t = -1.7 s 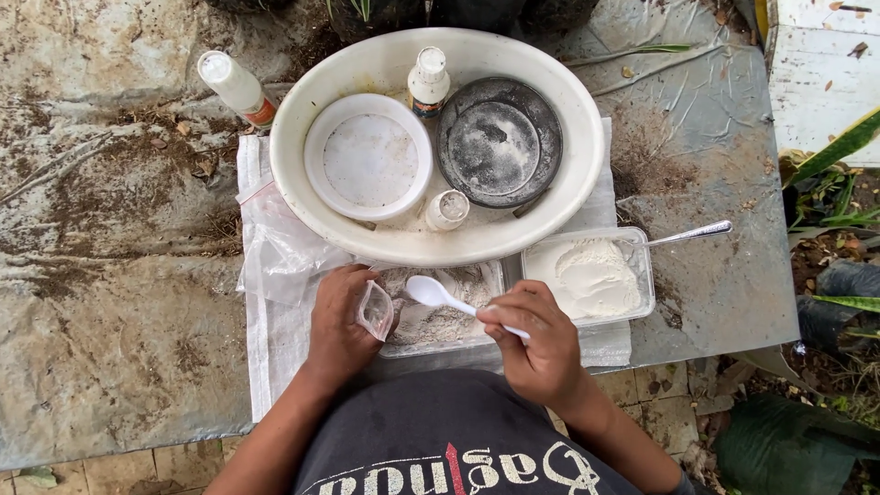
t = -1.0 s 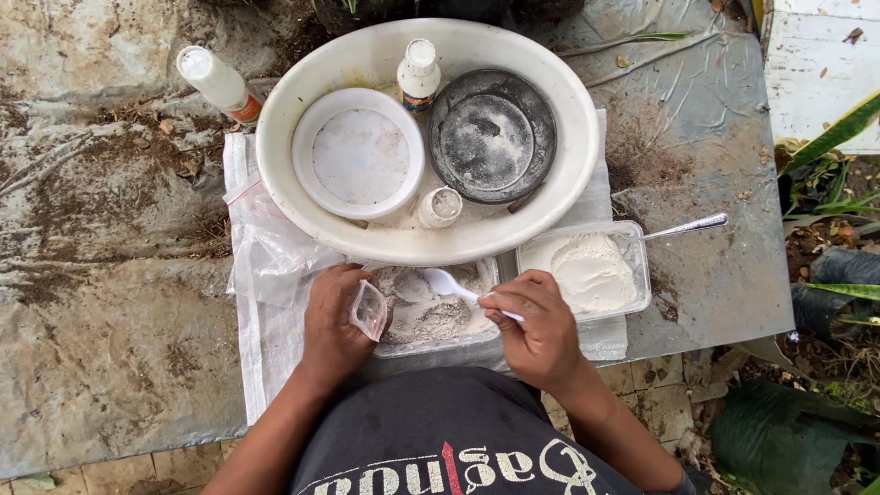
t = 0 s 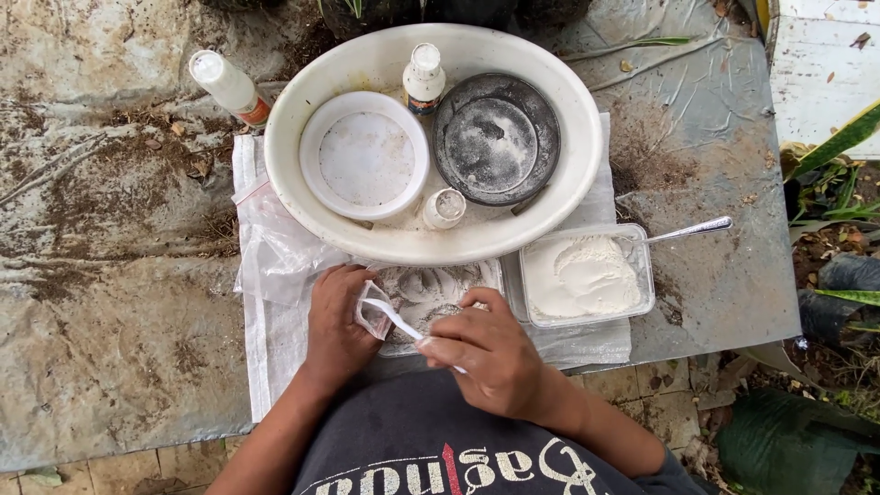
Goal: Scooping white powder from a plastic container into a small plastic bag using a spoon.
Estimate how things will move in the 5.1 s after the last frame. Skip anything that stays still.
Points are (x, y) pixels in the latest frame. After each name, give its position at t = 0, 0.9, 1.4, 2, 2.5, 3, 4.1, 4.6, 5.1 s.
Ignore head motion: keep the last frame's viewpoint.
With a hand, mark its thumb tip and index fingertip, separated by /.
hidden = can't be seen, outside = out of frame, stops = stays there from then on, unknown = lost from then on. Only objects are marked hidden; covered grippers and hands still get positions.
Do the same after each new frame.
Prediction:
white plastic spoon: (406, 327) (469, 296) (423, 316) (462, 311) (468, 302) (474, 303) (467, 297) (465, 298) (457, 312)
small clear zip bag: (373, 311) (374, 310) (373, 312) (339, 309) (369, 310) stops
left hand: (390, 306)/(374, 276) (401, 308)/(373, 273) (401, 308)/(374, 273) (381, 302)/(352, 278) (395, 304)/(370, 276) stops
right hand: (428, 351)/(423, 348) (491, 310)/(484, 304) (446, 340)/(439, 331) (487, 328)/(477, 318) (485, 319)/(479, 311) (509, 314)/(497, 309) (486, 312)/(481, 304) (485, 314)/(478, 306) (491, 325)/(478, 320)

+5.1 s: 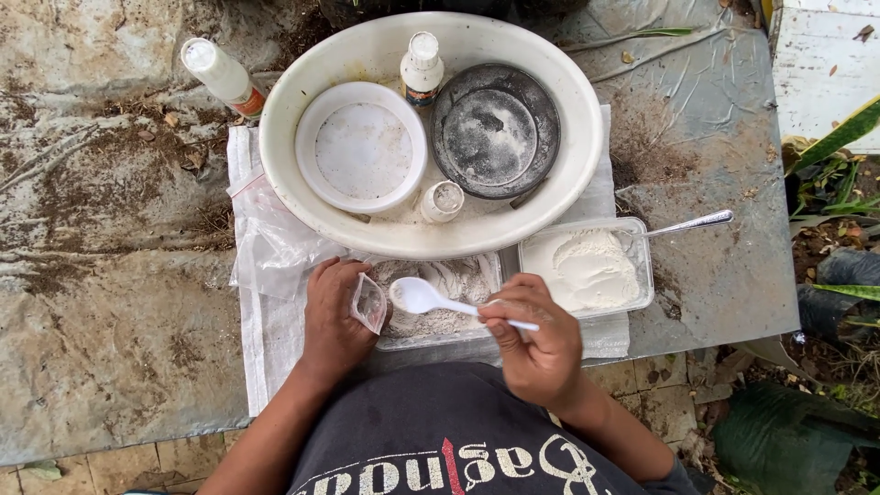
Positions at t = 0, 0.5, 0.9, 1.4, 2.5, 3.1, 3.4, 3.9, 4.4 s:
white plastic spoon: (454, 305) (450, 305) (463, 293) (464, 291) (453, 306) (467, 297) (471, 298) (421, 316) (467, 293)
right hand: (489, 318)/(475, 313) (478, 326)/(475, 315) (483, 307)/(476, 300) (487, 305)/(481, 299) (478, 317)/(473, 312) (493, 307)/(485, 304) (510, 302)/(497, 301) (441, 349)/(441, 339) (491, 308)/(485, 300)

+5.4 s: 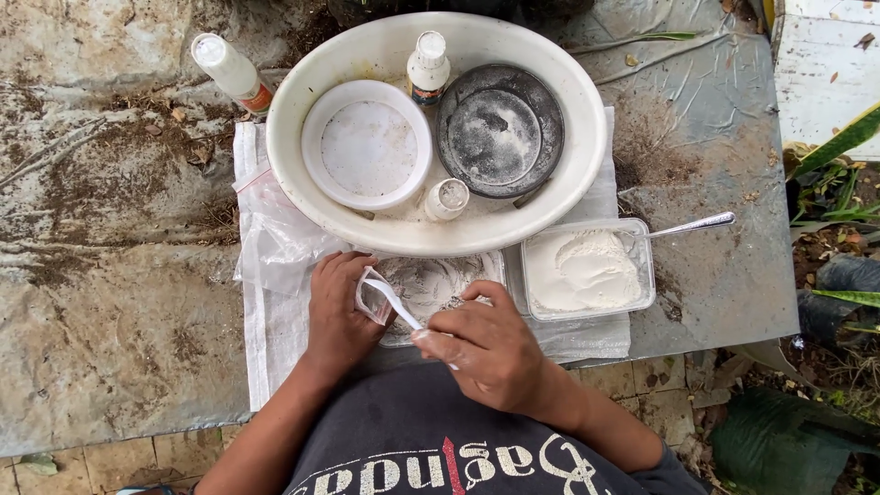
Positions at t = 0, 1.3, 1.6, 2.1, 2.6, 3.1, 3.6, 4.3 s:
white plastic spoon: (404, 313) (472, 295) (398, 314) (456, 300) (430, 307) (473, 292) (473, 289) (403, 307)
small clear zip bag: (374, 297) (374, 296) (373, 296) (323, 288) (365, 295) (372, 298) stops
left hand: (391, 297)/(374, 264) (401, 297)/(373, 262) (390, 296)/(375, 262) (359, 277)/(337, 258) (390, 291)/(368, 257) (396, 290)/(373, 266) stops
right hand: (433, 343)/(418, 338) (514, 300)/(498, 296) (415, 348)/(409, 336) (480, 321)/(472, 310) (448, 322)/(443, 314) (493, 311)/(485, 305) (494, 303)/(487, 297) (419, 334)/(415, 328)

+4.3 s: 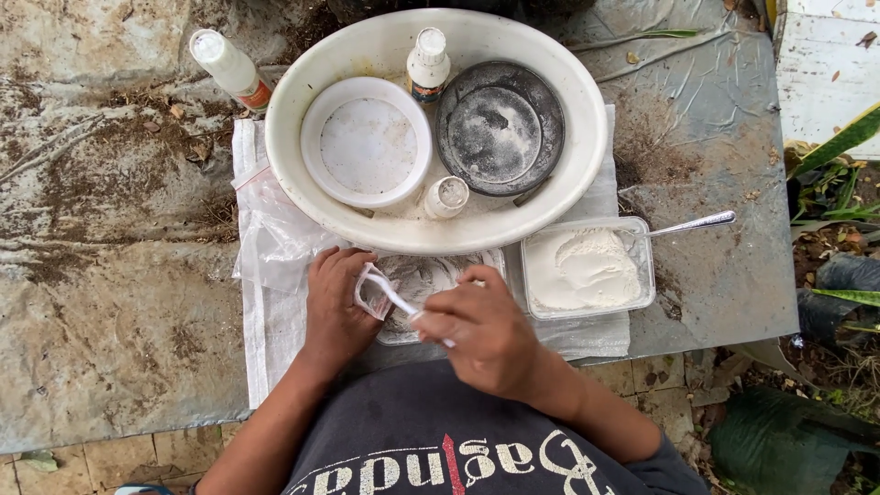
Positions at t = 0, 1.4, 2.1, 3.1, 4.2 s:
white plastic spoon: (403, 305) (464, 289) (399, 310) (465, 284) (453, 294)
right hand: (419, 332)/(415, 326) (483, 301)/(477, 295) (416, 342)/(414, 337) (485, 301)/(478, 295) (477, 310)/(468, 303)

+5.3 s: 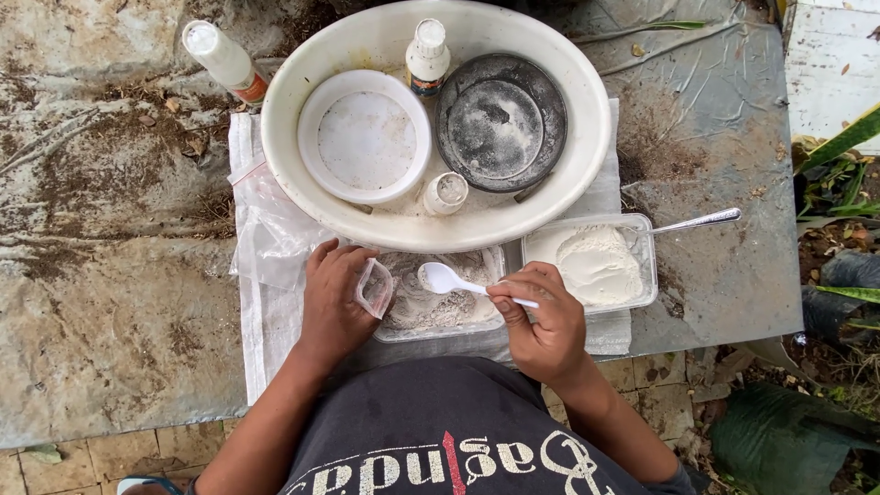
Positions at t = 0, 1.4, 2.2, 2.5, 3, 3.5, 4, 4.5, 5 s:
white plastic spoon: (470, 286) (458, 287) (408, 304) (447, 293) (459, 286) (472, 292) (405, 313) (386, 322) (448, 305)
small clear zip bag: (374, 287) (375, 289) (374, 288) (376, 286) (376, 288) (375, 287) (374, 287) (365, 289) (329, 282)
left hand: (399, 285)/(377, 254) (398, 289)/(378, 253) (398, 291)/(376, 255) (398, 290)/(378, 252) (398, 289)/(379, 252) (398, 291)/(377, 254) (396, 290)/(376, 254) (397, 295)/(369, 257) (363, 275)/(346, 251)
right hand: (496, 295)/(488, 292) (476, 301)/(472, 296) (429, 340)/(422, 334) (465, 307)/(460, 301) (479, 305)/(473, 297) (506, 302)/(496, 299) (424, 348)/(422, 342) (399, 356)/(399, 349) (479, 334)/(470, 323)

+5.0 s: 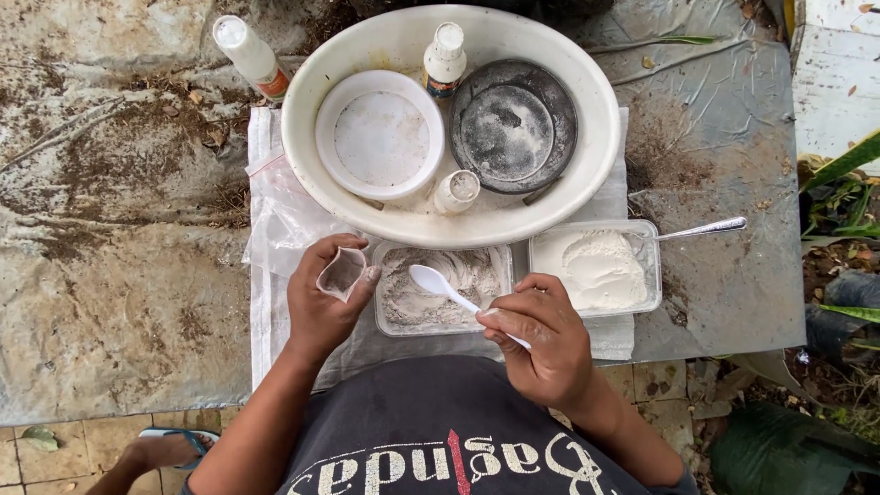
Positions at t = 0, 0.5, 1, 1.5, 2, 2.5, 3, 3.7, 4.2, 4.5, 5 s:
white plastic spoon: (458, 298) (435, 287) (484, 290) (482, 286) (487, 281) (409, 294) (471, 283) (482, 281) (409, 297) (469, 296) (471, 283)
small clear zip bag: (341, 274) (372, 281) (385, 279) stops
left hand: (374, 269)/(359, 244) (396, 283)/(378, 246) (407, 279)/(387, 245) (403, 279)/(391, 250) (406, 282)/(390, 250) stops
right hand: (487, 327)/(479, 316) (454, 303)/(449, 295) (507, 305)/(499, 300) (497, 307)/(493, 300) (512, 291)/(504, 288) (422, 322)/(419, 319) (491, 299)/(486, 292) (508, 292)/(500, 289) (422, 330)/(415, 325) (494, 322)/(486, 314) (486, 298)/(480, 291)

